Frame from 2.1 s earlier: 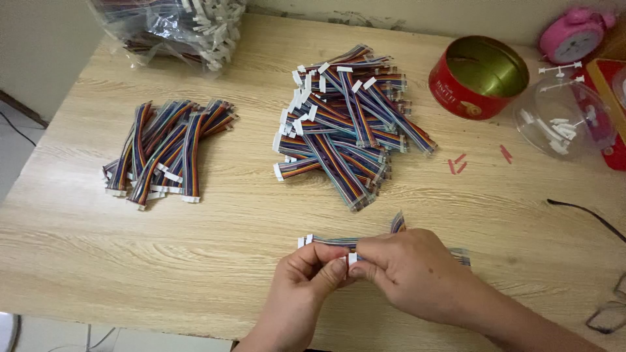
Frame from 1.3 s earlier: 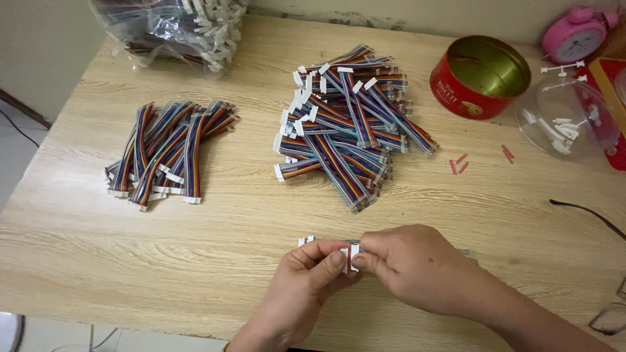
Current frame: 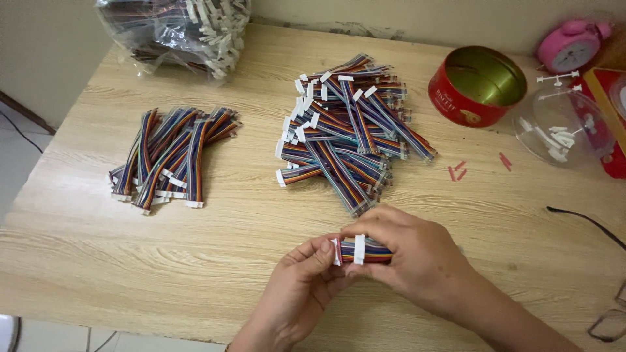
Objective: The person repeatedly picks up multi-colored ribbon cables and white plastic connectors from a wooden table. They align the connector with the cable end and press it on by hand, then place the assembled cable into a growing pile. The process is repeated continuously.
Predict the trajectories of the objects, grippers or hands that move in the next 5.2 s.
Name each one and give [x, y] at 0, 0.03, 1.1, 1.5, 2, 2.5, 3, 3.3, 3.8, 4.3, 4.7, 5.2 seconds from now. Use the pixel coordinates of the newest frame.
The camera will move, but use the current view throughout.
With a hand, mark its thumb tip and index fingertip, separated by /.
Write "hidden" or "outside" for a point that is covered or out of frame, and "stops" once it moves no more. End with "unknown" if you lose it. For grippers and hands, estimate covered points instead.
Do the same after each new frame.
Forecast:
rainbow ribbon cable with white connector: [377, 250] [376, 251] [375, 253] [364, 252] [359, 254] [379, 250] [358, 238] [353, 255] [358, 245] stops
rainbow ribbon cable with white connector: [389, 254] [389, 255] [404, 256] [396, 243] [415, 256] [407, 262] [413, 256] [432, 228] [413, 232] [390, 218] [361, 235] [355, 225]
small red plastic strip: [339, 251] [340, 252] [337, 250] [339, 251] [344, 259] [334, 248] [326, 239] hidden hidden hidden hidden hidden
small red plastic strip: [451, 173] [451, 173] [451, 173] [451, 173] [451, 173] [451, 173] [451, 173] [451, 173] [451, 173] [451, 173] [451, 173] [423, 196]
left hand: [325, 241]/[342, 240] [325, 241]/[342, 241] [324, 241]/[341, 242] [325, 245]/[338, 238] [334, 251]/[348, 249] [344, 263]/[352, 259] [313, 232]/[328, 226] [305, 249]/[309, 245] [328, 240]/[313, 210] [354, 209]/[352, 200] [311, 239]/[308, 228] [306, 234]/[306, 226]
right hand: [351, 273]/[343, 233] [350, 274]/[342, 233] [353, 279]/[333, 237] [369, 258]/[375, 235] [355, 259]/[366, 254] [356, 269]/[369, 270] [362, 253]/[381, 254] [421, 235]/[425, 244] [409, 238]/[404, 242] [394, 225]/[395, 231] [429, 179]/[425, 175] [446, 162]/[454, 170]

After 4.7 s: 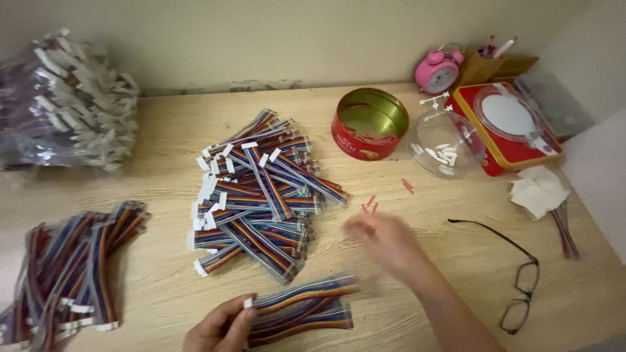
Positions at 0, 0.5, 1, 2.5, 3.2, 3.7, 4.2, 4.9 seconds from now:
rainbow ribbon cable with white connector: [303, 292] [292, 290] [305, 294] [312, 307] [305, 309] [307, 309] [305, 309] [299, 313]
small red plastic strip: [365, 209] [343, 247] [313, 302] [258, 325] [257, 320] hidden hidden hidden
left hand: [252, 315]/[247, 303] [241, 318]/[242, 307] [244, 314]/[259, 309] [260, 320]/[267, 319] [246, 316]/[261, 310] [255, 320]/[265, 309] [256, 323]/[248, 293] [253, 322]/[244, 294]
right hand: [346, 235]/[343, 229] [362, 206]/[372, 210] [325, 305]/[314, 293] [263, 341]/[264, 307] [259, 338]/[254, 309] [260, 342]/[254, 310] [265, 339]/[255, 311] [259, 341]/[253, 311]

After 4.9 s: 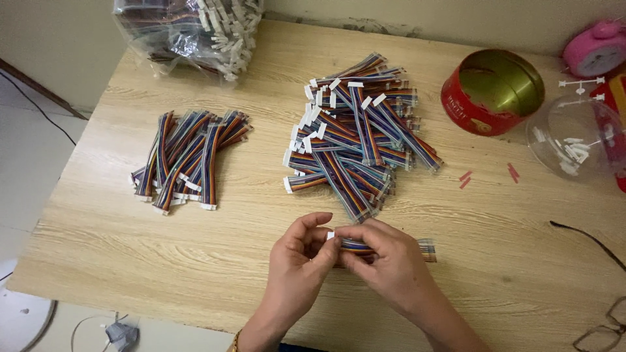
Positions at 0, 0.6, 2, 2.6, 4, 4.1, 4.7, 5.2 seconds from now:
rainbow ribbon cable with white connector: [379, 248] [391, 248] [378, 246] [370, 239] [361, 236] [361, 236] [366, 233] [346, 242]
rainbow ribbon cable with white connector: [411, 132] [411, 132] [411, 132] [411, 132] [395, 248] [395, 246] [391, 252] [390, 252]
left hand: [335, 242]/[330, 217] [332, 246]/[326, 216] [332, 242]/[325, 221] [323, 234]/[330, 226] [319, 230]/[330, 229] [322, 235]/[331, 232] [327, 244]/[335, 244] [322, 240]/[332, 240]
right hand: [339, 258]/[339, 233] [339, 266]/[337, 235] [340, 255]/[333, 228] [332, 245]/[327, 218] [352, 249]/[359, 251] [345, 244]/[361, 246] [340, 249]/[354, 248] [338, 246]/[345, 248]

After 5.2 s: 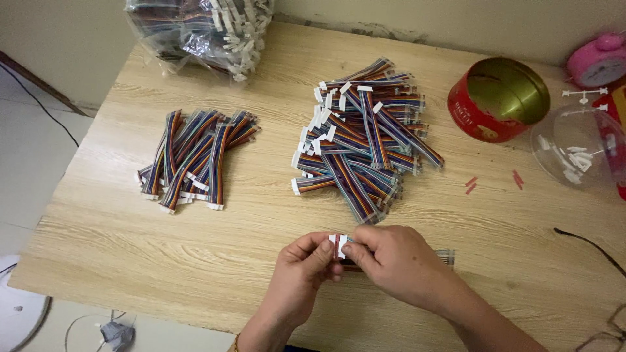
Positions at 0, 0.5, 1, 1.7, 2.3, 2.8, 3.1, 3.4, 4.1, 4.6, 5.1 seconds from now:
rainbow ribbon cable with white connector: [352, 244] [351, 249] [350, 251] [349, 250] [352, 274] [355, 273] hidden hidden hidden hidden hidden
rainbow ribbon cable with white connector: [398, 254] [399, 256] [397, 258] [392, 256] [429, 171] [432, 152] [432, 143] [485, 186] [497, 229] [420, 234] [405, 252]
rainbow ribbon cable with white connector: [410, 137] [410, 137] [410, 137] [410, 137] [410, 137] [410, 137] [422, 128] [458, 184] [471, 219] [389, 230] [378, 240]
small bunch of rainbow ribbon cables: [352, 267] [352, 267] [352, 267] [352, 267] [352, 267] [384, 248] [374, 244] [367, 249] [196, 136] [189, 150] [189, 150]
left hand: [329, 242]/[338, 241] [330, 248]/[341, 248] [337, 250]/[345, 253] [332, 241]/[342, 242] [314, 253]/[306, 230] [329, 264]/[335, 229] [330, 260]/[327, 235] [331, 262]/[331, 244] [190, 185]/[185, 178] [285, 207]/[284, 179] [335, 227]/[338, 217]
right hand: [346, 247]/[352, 250] [346, 253]/[360, 254] [350, 255]/[363, 259] [343, 252]/[352, 254] [406, 178]/[418, 168] [406, 137]/[410, 129] [412, 133]/[421, 128] [457, 183]/[459, 179] [475, 218]/[473, 216] [387, 231]/[394, 228] [387, 262]/[385, 245]

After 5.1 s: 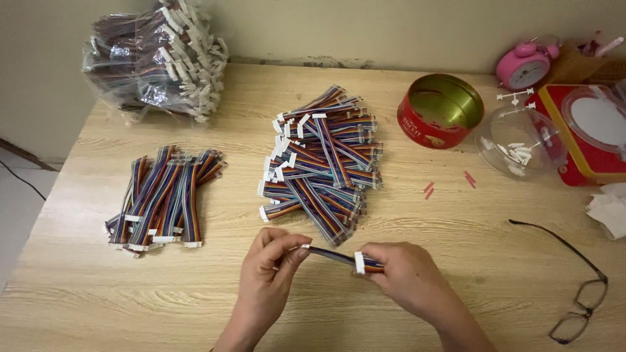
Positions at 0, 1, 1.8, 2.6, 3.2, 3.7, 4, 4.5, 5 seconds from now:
rainbow ribbon cable with white connector: [379, 265] [417, 262] [442, 190] [363, 281] [341, 283] [337, 283] [341, 286] [336, 298] [336, 295]
rainbow ribbon cable with white connector: [344, 258] [346, 264] [346, 266] [358, 254] [354, 261] [353, 262] [355, 260] [362, 267] [359, 267]
small red plastic strip: [428, 194] [428, 194] hidden [325, 273] hidden hidden hidden hidden hidden
left hand: [305, 251]/[308, 241] [296, 271]/[297, 267] [304, 278]/[305, 274] [303, 263]/[315, 264] [312, 272]/[321, 272] [310, 276]/[317, 270] [309, 277]/[318, 271] [310, 276]/[311, 270] [307, 276]/[298, 249]
right hand: [362, 278]/[359, 261] [396, 255]/[393, 261] [431, 189]/[442, 193] [332, 289]/[327, 260] [331, 291]/[310, 261] [319, 290]/[306, 262] [322, 293]/[308, 264] [333, 305]/[309, 265] [327, 308]/[309, 266]

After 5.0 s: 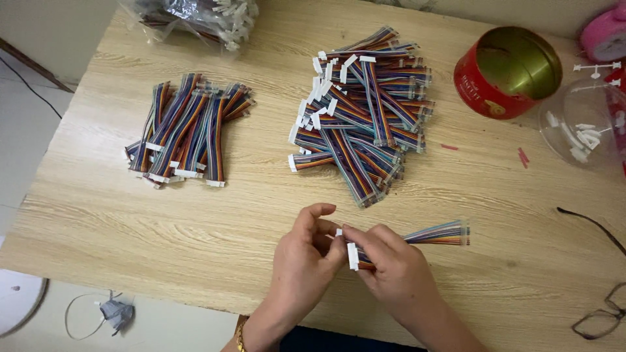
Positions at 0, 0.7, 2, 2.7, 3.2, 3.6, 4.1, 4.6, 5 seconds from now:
rainbow ribbon cable with white connector: [370, 261] [366, 258] [368, 257] [381, 250] [386, 249] [385, 247] [418, 251] [414, 253] [408, 249]
rainbow ribbon cable with white connector: [406, 238] [399, 235] [395, 231] [397, 231] [401, 230] [401, 229] [396, 228] [390, 234] [384, 231]
small red plastic strip: hidden hidden hidden hidden hidden [347, 233] [346, 234] [353, 246] [349, 241]
left hand: [342, 237]/[334, 208] [335, 233]/[323, 210] [337, 236]/[330, 220] [339, 234]/[331, 212] [340, 228]/[350, 233] [334, 226]/[346, 227] [336, 229]/[346, 228] [347, 249]/[352, 248] [339, 236]/[349, 236]
right hand: [356, 272]/[345, 228] [352, 263]/[341, 224] [351, 265]/[339, 231] [351, 251]/[346, 224] [352, 252]/[349, 224] [351, 254]/[356, 209] [361, 245]/[375, 249] [358, 254]/[368, 258] [357, 245]/[367, 246]

